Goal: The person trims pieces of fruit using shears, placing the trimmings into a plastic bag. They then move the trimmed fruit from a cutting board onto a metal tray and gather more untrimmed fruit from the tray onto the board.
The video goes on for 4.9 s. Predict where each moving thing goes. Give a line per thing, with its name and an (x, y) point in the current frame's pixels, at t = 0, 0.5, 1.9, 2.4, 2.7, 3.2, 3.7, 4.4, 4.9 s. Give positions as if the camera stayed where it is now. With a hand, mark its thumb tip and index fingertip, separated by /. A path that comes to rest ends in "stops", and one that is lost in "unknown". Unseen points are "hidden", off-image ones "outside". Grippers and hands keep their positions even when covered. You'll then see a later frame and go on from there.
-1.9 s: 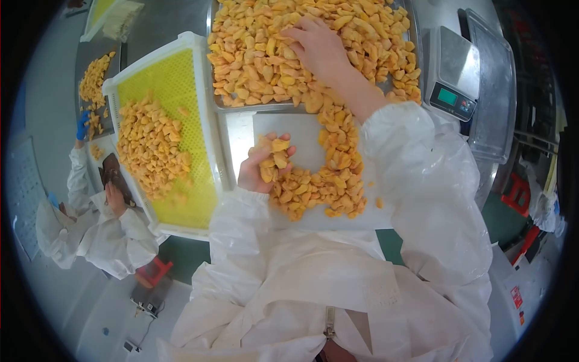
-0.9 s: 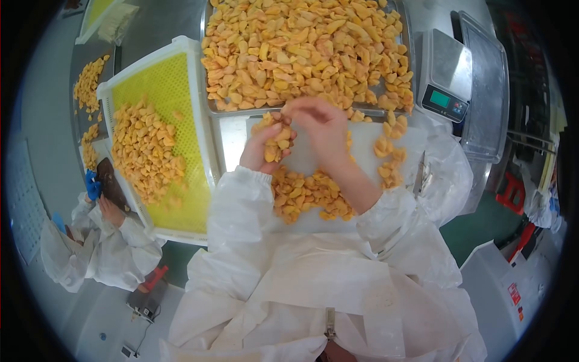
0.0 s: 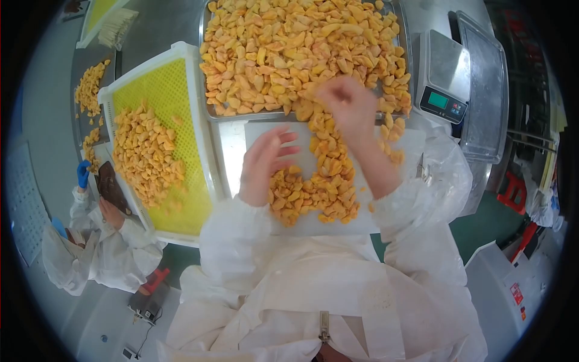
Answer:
heap of yellow fruit pieces: (334, 181) (334, 181) (334, 181) (351, 152) (336, 131) (336, 126) (323, 87) hidden hidden
left hand: (279, 143)/(286, 128) (272, 138)/(287, 132) (308, 139)/(305, 139) (334, 158)/(330, 146) (300, 114)/(305, 100) (317, 132)/(311, 125) (293, 84)/(294, 82) (294, 134)/(291, 121) (283, 105)/(279, 105)
right hand: (322, 92)/(322, 89) (319, 75)/(319, 74) (375, 206)/(350, 208) (382, 147)/(356, 139) (391, 123)/(390, 110) (365, 122)/(369, 118) (359, 82)/(360, 70) (380, 113)/(371, 109) (352, 78)/(350, 69)

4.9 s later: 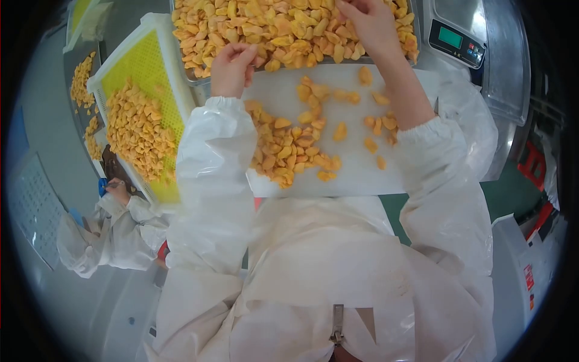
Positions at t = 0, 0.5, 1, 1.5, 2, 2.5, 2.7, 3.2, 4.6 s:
handful of yellow fruit pieces: hidden (252, 66) (267, 90) (283, 106) (297, 146) (243, 191) (254, 196) hidden (383, 164)
left hand: (254, 47)/(253, 49) (258, 53)/(257, 50) (273, 63)/(273, 67) (275, 85)/(288, 80) (291, 117)/(307, 114) (234, 181)/(240, 175) (266, 188)/(270, 182) (323, 180)/(329, 176) (380, 169)/(382, 158)
right hand: (335, 7)/outside (291, 65)/(294, 51) (349, 24)/(351, 11) (326, 19)/(327, 9) (319, 144)/(308, 135) (330, 178)/(325, 178) (349, 153)/(342, 153) (336, 149)/(330, 143) (416, 139)/(415, 133)

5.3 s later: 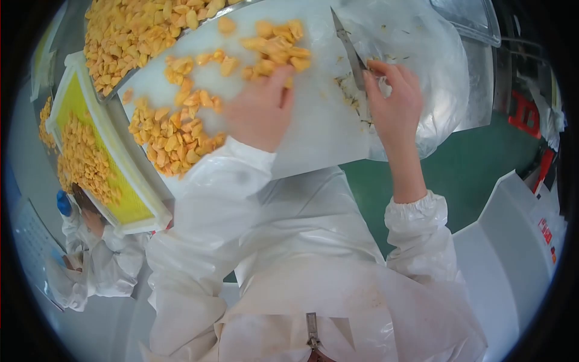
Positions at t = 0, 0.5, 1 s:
small metal shears: (355, 58) (369, 58) (416, 88)
left hand: (291, 88)/(287, 73) (188, 155)/(190, 128) (276, 138)/(271, 120)
right hand: (371, 75)/(374, 67) (369, 71)/(376, 63) (404, 109)/(408, 101)

